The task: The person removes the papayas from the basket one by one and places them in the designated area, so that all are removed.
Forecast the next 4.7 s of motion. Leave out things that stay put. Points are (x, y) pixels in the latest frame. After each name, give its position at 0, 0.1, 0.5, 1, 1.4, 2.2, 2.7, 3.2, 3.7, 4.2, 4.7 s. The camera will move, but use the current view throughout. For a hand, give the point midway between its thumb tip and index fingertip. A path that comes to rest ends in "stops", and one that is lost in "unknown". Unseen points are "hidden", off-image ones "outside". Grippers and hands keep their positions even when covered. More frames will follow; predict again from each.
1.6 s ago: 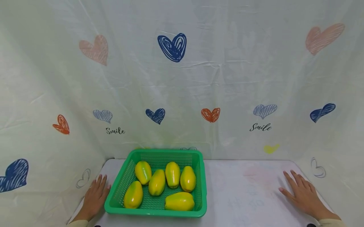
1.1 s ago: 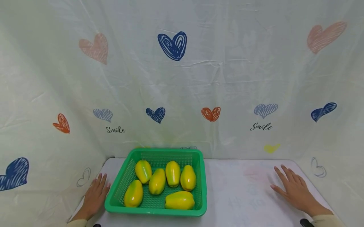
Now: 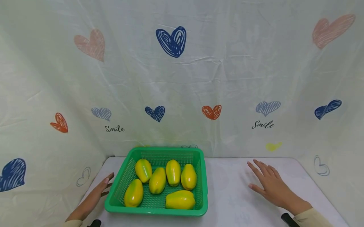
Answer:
left hand: (109, 176) (110, 177) (113, 178) (114, 181) stops
right hand: (248, 176) (245, 177) (236, 179) (223, 183) (211, 182) (190, 194) (181, 200) (178, 203) (176, 207) (177, 207) (177, 202)

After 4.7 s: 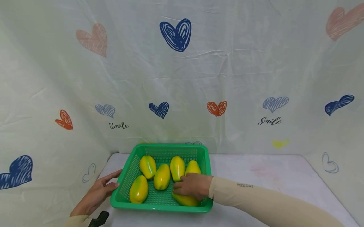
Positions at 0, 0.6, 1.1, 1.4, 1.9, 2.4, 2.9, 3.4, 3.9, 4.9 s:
yellow papaya: (186, 197) (186, 197) (186, 195) (185, 191) (195, 181) (216, 173) (237, 172) (247, 174) (247, 175) (241, 175)
right hand: (182, 199) (180, 198) (182, 200) (180, 194) (189, 185) (211, 177) (231, 174) (242, 176) (242, 178) (236, 179)

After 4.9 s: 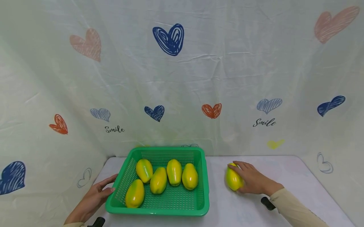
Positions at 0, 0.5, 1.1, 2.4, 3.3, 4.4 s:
yellow papaya: (235, 177) (235, 177) (228, 175) stops
right hand: (232, 180) (234, 181) (234, 180) (222, 180) (205, 178) (186, 174)

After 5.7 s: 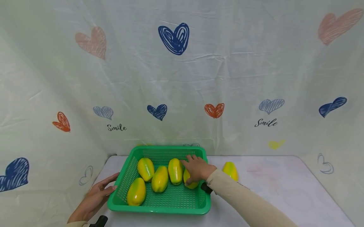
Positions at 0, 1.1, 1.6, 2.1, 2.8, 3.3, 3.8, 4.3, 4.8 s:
yellow papaya: (191, 177) (190, 178) (189, 176) (202, 164) (236, 165) (249, 169) (253, 173) (252, 177) (251, 177)
right hand: (181, 175) (187, 182) (184, 179) (199, 167) (232, 168) (245, 172) (250, 175) (248, 179) (247, 180)

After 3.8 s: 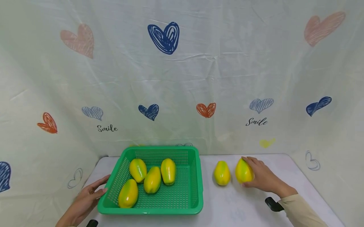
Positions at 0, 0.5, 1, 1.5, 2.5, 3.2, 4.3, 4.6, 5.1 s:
right hand: (241, 174) (240, 177) (239, 178) (237, 178) (237, 175) (232, 171) (225, 175) (221, 175) (205, 174)

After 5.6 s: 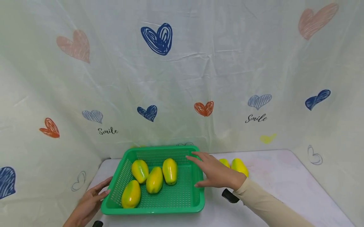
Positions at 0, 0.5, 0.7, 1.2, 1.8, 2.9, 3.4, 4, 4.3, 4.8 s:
yellow papaya: (170, 171) (170, 171) (170, 171) (170, 171) (170, 172) (174, 181) (178, 185) (182, 185) (184, 188) (184, 182)
right hand: (189, 173) (177, 170) (173, 170) (167, 174) (166, 176) (169, 185) (170, 183) (174, 190) (175, 191) (177, 186)

